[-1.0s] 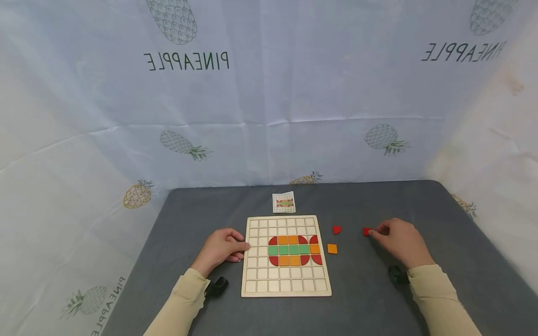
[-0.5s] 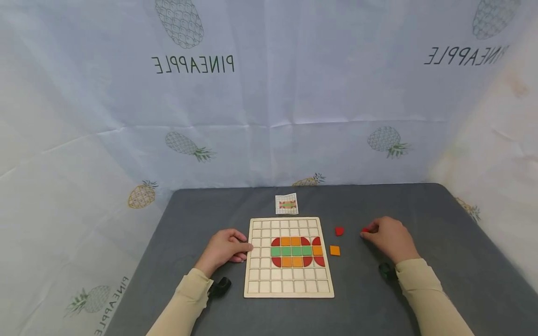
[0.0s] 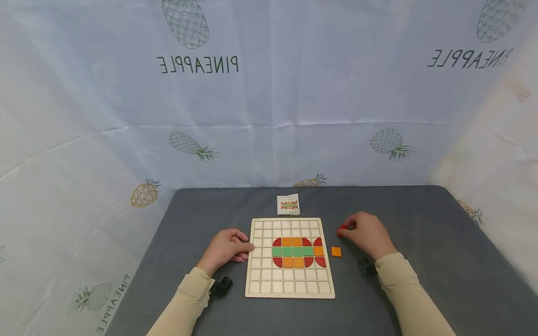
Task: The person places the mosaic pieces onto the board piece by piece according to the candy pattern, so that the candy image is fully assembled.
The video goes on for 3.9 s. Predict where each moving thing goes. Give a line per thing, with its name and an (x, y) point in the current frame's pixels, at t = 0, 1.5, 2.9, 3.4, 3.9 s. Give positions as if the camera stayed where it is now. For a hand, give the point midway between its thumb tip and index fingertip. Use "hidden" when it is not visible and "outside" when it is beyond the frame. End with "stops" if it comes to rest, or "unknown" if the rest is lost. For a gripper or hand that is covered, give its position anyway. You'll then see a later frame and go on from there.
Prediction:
red quarter-circle tile: (344, 227) (265, 241) stops
right hand: (344, 234) (266, 246) (339, 253) (341, 257) (335, 254)

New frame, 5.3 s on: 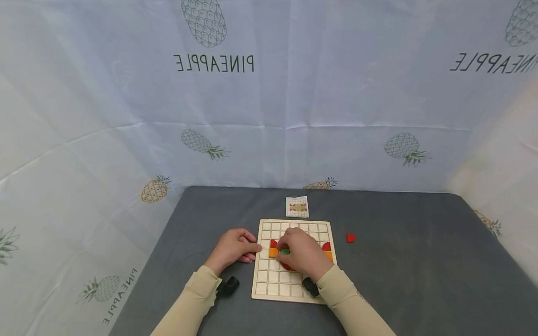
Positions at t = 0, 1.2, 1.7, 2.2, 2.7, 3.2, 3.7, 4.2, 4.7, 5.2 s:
red quarter-circle tile: (351, 238) (351, 238) (351, 238) (352, 238) (352, 239) (351, 241) (334, 246) (286, 253) (276, 263) (273, 266)
right hand: (277, 257) (288, 251) (343, 242) (355, 242) (353, 243) (352, 246) (335, 251) (285, 261) (274, 269) (274, 269)

